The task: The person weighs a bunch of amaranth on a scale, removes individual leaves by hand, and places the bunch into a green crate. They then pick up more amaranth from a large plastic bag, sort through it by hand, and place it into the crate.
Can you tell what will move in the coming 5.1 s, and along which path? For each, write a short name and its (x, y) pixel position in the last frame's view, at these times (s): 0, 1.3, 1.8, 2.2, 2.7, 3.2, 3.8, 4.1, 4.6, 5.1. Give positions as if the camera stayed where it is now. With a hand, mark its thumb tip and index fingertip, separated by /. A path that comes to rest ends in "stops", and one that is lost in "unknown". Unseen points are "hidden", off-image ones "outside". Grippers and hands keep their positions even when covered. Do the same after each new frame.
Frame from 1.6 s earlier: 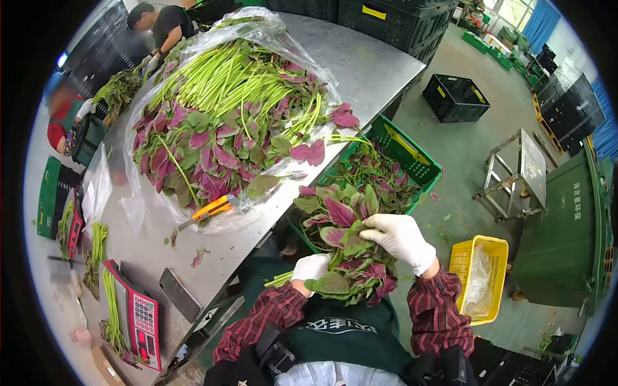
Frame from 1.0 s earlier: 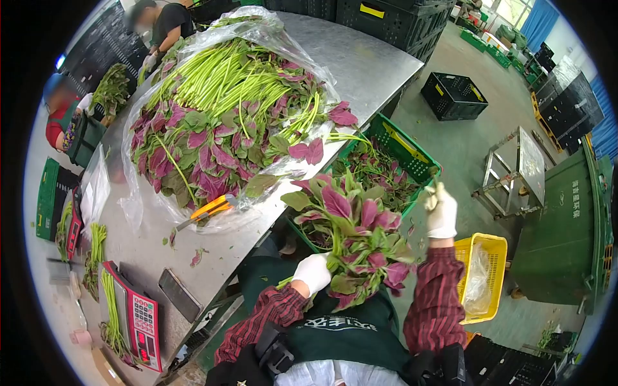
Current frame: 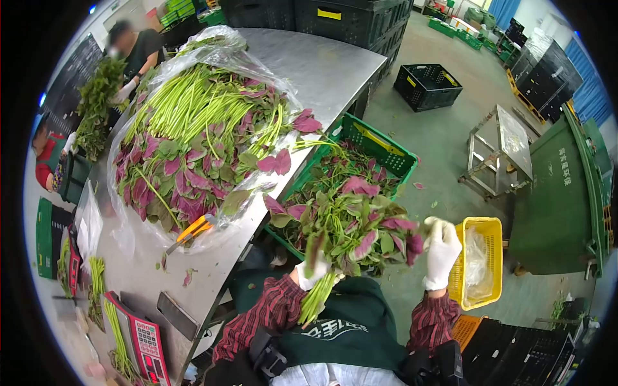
bunch of amaranth: (343, 234) (326, 205) (343, 212) (344, 211) (346, 215) (342, 214) (348, 216) (348, 219) (347, 220) (355, 225)
left hand: (340, 258)/(344, 256) (350, 237)/(359, 231) (342, 273)/(348, 262) (319, 290)/(329, 288) (313, 246)/(320, 229) (250, 217)/(249, 205) (313, 238)/(313, 230) (322, 236)/(321, 231) (332, 249)/(332, 237) (277, 222)/(277, 225)
right hand: (435, 223)/(429, 224) (333, 278)/(332, 262) (356, 270)/(359, 253) (361, 268)/(364, 251) (360, 270)/(363, 250) (362, 270)/(366, 251) (364, 270)/(369, 254) (363, 272)/(368, 257) (366, 271)/(371, 254) (371, 268)/(376, 255)

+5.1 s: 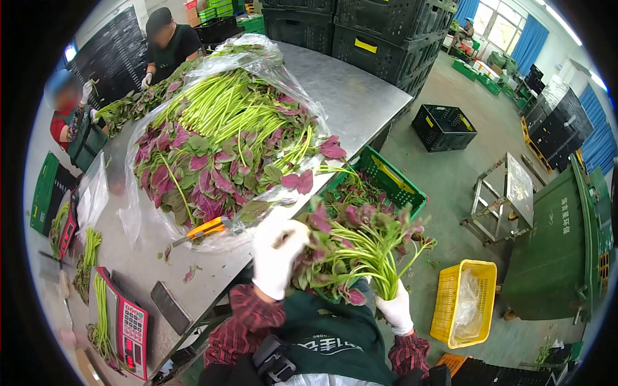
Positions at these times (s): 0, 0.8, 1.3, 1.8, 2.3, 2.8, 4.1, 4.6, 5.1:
bunch of amaranth: (365, 251) (376, 248) (380, 248) (382, 245) (383, 243) (380, 247) (377, 222) (355, 234) (333, 246)
left hand: (304, 236)/(304, 238) (352, 299)/(354, 293) (345, 247)/(350, 233) (317, 248)/(316, 236) (307, 234)/(313, 224) (329, 234)/(329, 229) (358, 280)/(360, 263) unknown
right hand: (374, 293)/(381, 282) (385, 289)/(390, 274) (378, 296)/(385, 276) (381, 294)/(387, 275) (382, 298)/(385, 281) (379, 299)/(383, 280) (398, 260)/(403, 255) unknown

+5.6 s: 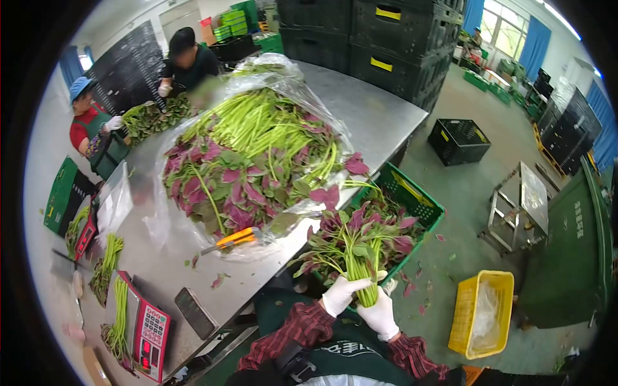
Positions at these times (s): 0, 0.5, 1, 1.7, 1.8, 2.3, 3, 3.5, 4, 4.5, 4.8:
bunch of amaranth: (359, 249) (381, 249) (375, 249) (392, 245) (390, 246) (390, 248) (388, 264) (386, 262) (385, 256) (376, 253) (378, 261)
left hand: (372, 282)/(379, 270) (355, 276)/(353, 256) (338, 244)/(339, 239) (360, 251)/(358, 238) (366, 249)/(364, 237) (337, 229)/(338, 227) (350, 257)/(353, 244) (365, 247)/(367, 235) (326, 244)/(324, 243) (378, 272)/(379, 260) (376, 278)/(367, 272)
right hand: (359, 301)/(366, 292) (381, 296)/(386, 288) (389, 297)/(395, 287) (401, 294)/(407, 288) (399, 296)/(406, 289) (401, 297)/(407, 290) (400, 311)/(398, 299) (396, 311)/(394, 299) (397, 306)/(401, 298) (411, 295)/(410, 292) (411, 297)/(410, 294)

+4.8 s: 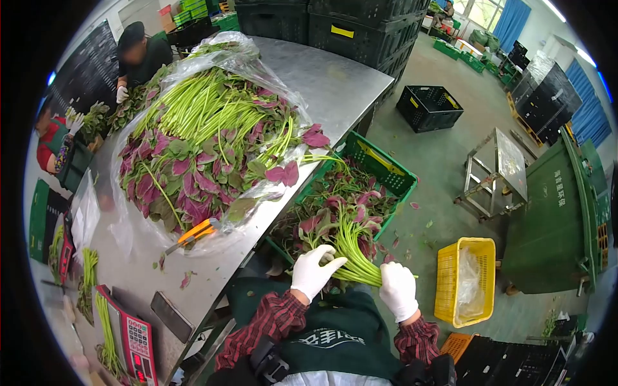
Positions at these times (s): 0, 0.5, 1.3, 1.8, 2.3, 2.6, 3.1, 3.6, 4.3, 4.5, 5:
bunch of amaranth: (346, 241) (340, 242) (341, 260) (343, 253) (350, 247) (368, 244) (377, 229) (358, 236) (375, 233) (384, 242) (393, 241)
left hand: (345, 261)/(334, 255) (358, 311)/(356, 307) (343, 238)/(335, 237) (334, 234)/(330, 236) (309, 233)/(316, 222) (346, 269)/(353, 258) (335, 280)/(350, 264) (344, 238)/(336, 236) (357, 255)/(355, 232) (367, 280)/(362, 257) (368, 292)/(368, 273)
right hand: (386, 278)/(384, 275) (384, 276)/(382, 273) (389, 283)/(387, 274) (388, 283)/(388, 277) (400, 280)/(400, 274) (421, 267)/(421, 257) (412, 266)/(418, 254) (406, 270)/(411, 262) (416, 273)/(425, 265) (421, 268)/(431, 263) (420, 264)/(433, 261)

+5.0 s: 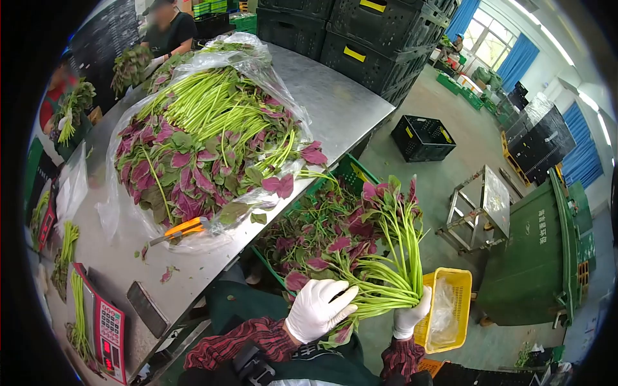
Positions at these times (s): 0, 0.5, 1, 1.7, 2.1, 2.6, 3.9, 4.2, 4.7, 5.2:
bunch of amaranth: (379, 262) (369, 263) (365, 264) (371, 266) (370, 267) (365, 266) (362, 238) (356, 238) (324, 256) (345, 268)
left hand: (353, 307)/(356, 289) (347, 283)/(343, 269) (348, 263)/(367, 239) (340, 278)/(357, 266) (339, 278)/(353, 267) (342, 250)/(351, 232) (333, 278)/(339, 265) (336, 292)/(348, 288) (333, 281)/(357, 270) (334, 305)/(335, 308)
right hand: (402, 287)/(414, 284) (394, 289)/(404, 288) (391, 291)/(400, 290) (395, 291)/(406, 288) (397, 290)/(407, 288) (392, 292)/(402, 290) (375, 283)/(368, 280) (373, 296)/(370, 295) (352, 316)/(345, 318) (364, 319)/(357, 318)

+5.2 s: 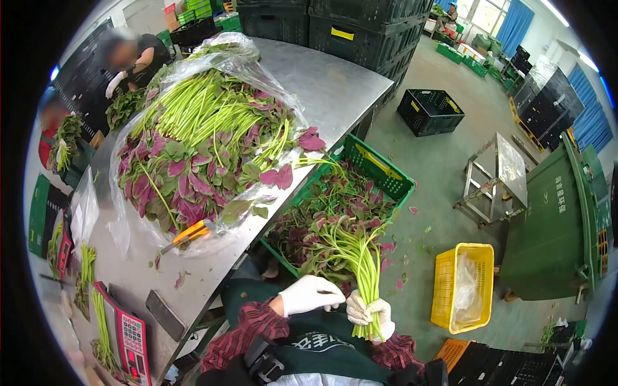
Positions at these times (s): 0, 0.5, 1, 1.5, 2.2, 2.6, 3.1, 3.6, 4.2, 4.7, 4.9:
bunch of amaranth: (350, 256) (346, 259) (346, 257) (351, 265) (356, 269) (360, 269) (359, 272) (352, 273) (362, 266) (366, 263) (367, 262)
left hand: (340, 296)/(343, 299) (326, 255)/(326, 249) (299, 245)/(297, 244) (306, 214)/(301, 213) (279, 195)/(278, 184) (314, 238)/(312, 224) (323, 248)/(325, 243) (291, 217)/(290, 213) (330, 256)/(329, 248) (291, 230)/(294, 226) (311, 244)/(314, 230)
right hand: (373, 309)/(366, 308) (366, 316)/(363, 314) (370, 321)/(357, 313) (370, 337)/(362, 319) (385, 340)/(376, 325) (385, 338)/(378, 318) (382, 339)/(374, 323) (378, 338)/(371, 325) (380, 332)/(374, 320) (387, 331)/(380, 315) (387, 332)/(381, 310)

